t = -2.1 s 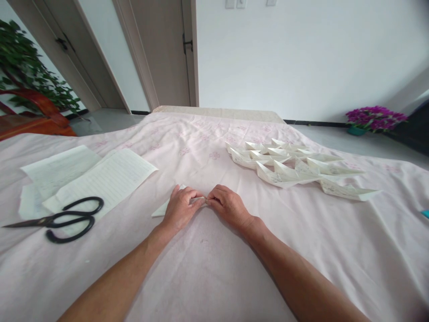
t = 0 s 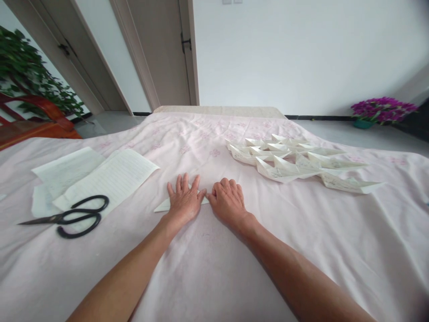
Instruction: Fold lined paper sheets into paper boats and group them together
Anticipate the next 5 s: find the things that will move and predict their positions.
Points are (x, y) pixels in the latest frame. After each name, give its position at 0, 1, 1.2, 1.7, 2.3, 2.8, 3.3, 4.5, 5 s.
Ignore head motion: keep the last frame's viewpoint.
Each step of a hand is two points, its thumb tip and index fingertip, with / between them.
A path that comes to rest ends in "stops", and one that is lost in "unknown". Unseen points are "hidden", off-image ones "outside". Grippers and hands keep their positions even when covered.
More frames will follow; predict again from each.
folded lined paper boat: (198, 195) (195, 196) (190, 196) (190, 197) (187, 178) (204, 186) (206, 201) stops
left hand: (202, 191)/(198, 178) (193, 188)/(187, 175) (181, 189)/(176, 176) (183, 209)/(189, 194) (181, 186)/(185, 182) (200, 199)/(207, 191) (194, 194)/(199, 186) (196, 211)/(203, 204) (194, 214)/(202, 209)
right hand: (209, 194)/(215, 197) (201, 192)/(209, 190) (208, 192)/(215, 190) (213, 192)/(217, 191) (218, 188)/(217, 187) (202, 202)/(208, 182) (217, 194)/(211, 198) (219, 205)/(210, 197) (215, 220)/(210, 219)

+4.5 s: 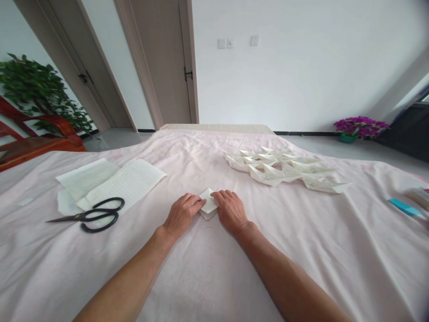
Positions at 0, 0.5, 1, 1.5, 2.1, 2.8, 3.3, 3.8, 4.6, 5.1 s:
folded lined paper boat: (208, 203) (208, 202) (208, 202) (204, 200) (209, 202) (208, 204) (209, 205) (210, 207) (210, 215) (211, 216)
left hand: (200, 207)/(206, 203) (198, 211)/(205, 207) (198, 216)/(211, 208) (207, 229)/(212, 213) (202, 211)/(210, 211) (196, 199)/(201, 191) (202, 205)/(203, 192) (201, 194)/(204, 195) (204, 197)/(203, 205) (205, 197)/(201, 208)
right hand: (219, 203)/(211, 197) (216, 215)/(212, 215) (215, 215)/(213, 218) (209, 211)/(204, 198) (210, 192)/(205, 186) (219, 198)/(216, 191) (217, 196)/(215, 194) (216, 193)/(212, 194) (213, 197)/(210, 202) (214, 197)/(213, 203)

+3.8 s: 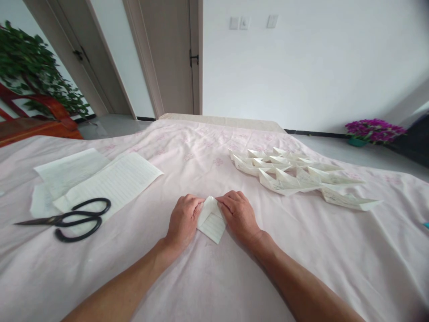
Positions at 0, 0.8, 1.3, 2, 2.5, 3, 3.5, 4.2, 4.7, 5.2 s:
folded lined paper boat: (211, 220) (211, 230) (212, 232) (212, 234) (210, 227) (210, 227) (209, 225) (211, 225) (210, 222) (212, 226)
left hand: (201, 203)/(205, 203) (205, 206)/(203, 215) (206, 207)/(201, 220) (207, 209)/(207, 217) (203, 212)/(205, 213) (192, 222)/(196, 223) (190, 224)/(197, 227) (200, 240)/(210, 232) (199, 255)/(217, 245) (206, 264)/(218, 252)
right hand: (220, 202)/(215, 202) (216, 208)/(212, 213) (217, 208)/(215, 215) (217, 207)/(216, 217) (218, 214)/(221, 218) (224, 223)/(222, 223) (223, 228)/(219, 228) (223, 240)/(220, 241) (224, 242)/(215, 234) (240, 243)/(228, 234)

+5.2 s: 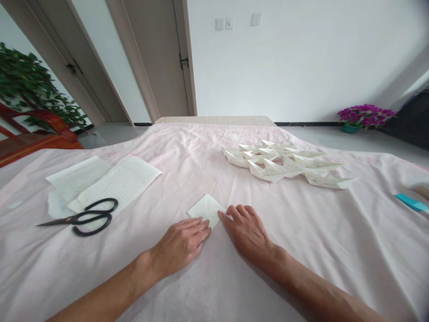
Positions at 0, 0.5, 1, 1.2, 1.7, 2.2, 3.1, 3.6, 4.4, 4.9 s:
folded lined paper boat: (207, 211) (208, 214) (208, 204) (208, 195) (210, 201) (208, 195) (209, 192) (209, 196) (210, 194) (214, 192)
left hand: (203, 241)/(212, 231) (202, 220)/(200, 204) (202, 205)/(195, 206) (197, 193)/(199, 196) (199, 208)/(202, 209) (200, 198)/(196, 204) (203, 205)/(212, 195) (206, 214)/(207, 194) (198, 204)/(202, 200) (200, 199)/(205, 195)
right hand: (231, 223)/(221, 217) (225, 217)/(230, 222) (219, 209)/(218, 202) (221, 192)/(217, 195) (221, 203)/(221, 206) (219, 194)/(223, 199) (211, 206)/(206, 200) (213, 217)/(214, 197) (216, 209)/(222, 193) (217, 196)/(224, 178)

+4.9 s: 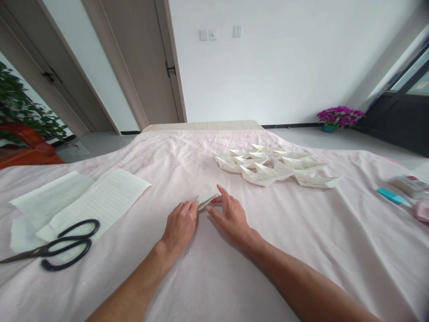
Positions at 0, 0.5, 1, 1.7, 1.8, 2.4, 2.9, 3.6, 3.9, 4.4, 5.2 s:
folded lined paper boat: (207, 202) (208, 205) (206, 209) (204, 210) (204, 210) (200, 208) (202, 209) (208, 208) (213, 209) (203, 199) (205, 209)
left hand: (192, 211)/(198, 206) (198, 211)/(204, 199) (194, 209)/(201, 203) (192, 219)/(203, 209) (192, 221)/(204, 208) (195, 235)/(205, 217) (196, 228)/(203, 225) (198, 215)/(201, 216) (205, 207)/(205, 215) (197, 203)/(196, 209) (195, 203)/(195, 205)
right hand: (210, 207)/(217, 187) (217, 208)/(212, 197) (219, 206)/(212, 198) (210, 218)/(209, 217) (211, 219)/(208, 219) (212, 221)/(202, 210) (217, 211)/(204, 198) (214, 209)/(209, 199) (216, 198)/(218, 207) (216, 195)/(210, 197) (211, 201)/(210, 207)

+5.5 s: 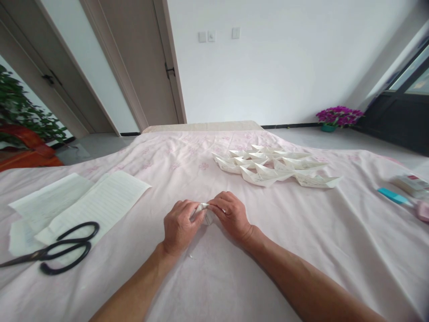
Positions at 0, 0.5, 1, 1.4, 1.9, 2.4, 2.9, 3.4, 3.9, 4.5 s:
folded lined paper boat: (205, 212) (206, 213) (205, 214) (205, 214) (202, 201) (197, 198) (198, 203) (201, 199) (202, 201) (207, 206)
left hand: (202, 209)/(200, 209) (196, 209)/(201, 208) (195, 211)/(202, 206) (194, 211)/(202, 204) (178, 197)/(184, 197) (168, 193)/(173, 195) (169, 194)/(176, 197) (192, 199)/(192, 194) (200, 201)/(202, 202) (200, 204)/(199, 198)
right hand: (209, 206)/(207, 207) (212, 204)/(207, 208) (210, 208)/(202, 205) (214, 209)/(205, 207) (222, 194)/(220, 196) (221, 191)/(222, 197) (209, 206)/(213, 197) (214, 198)/(219, 198) (208, 201)/(213, 211) (211, 203)/(216, 211)

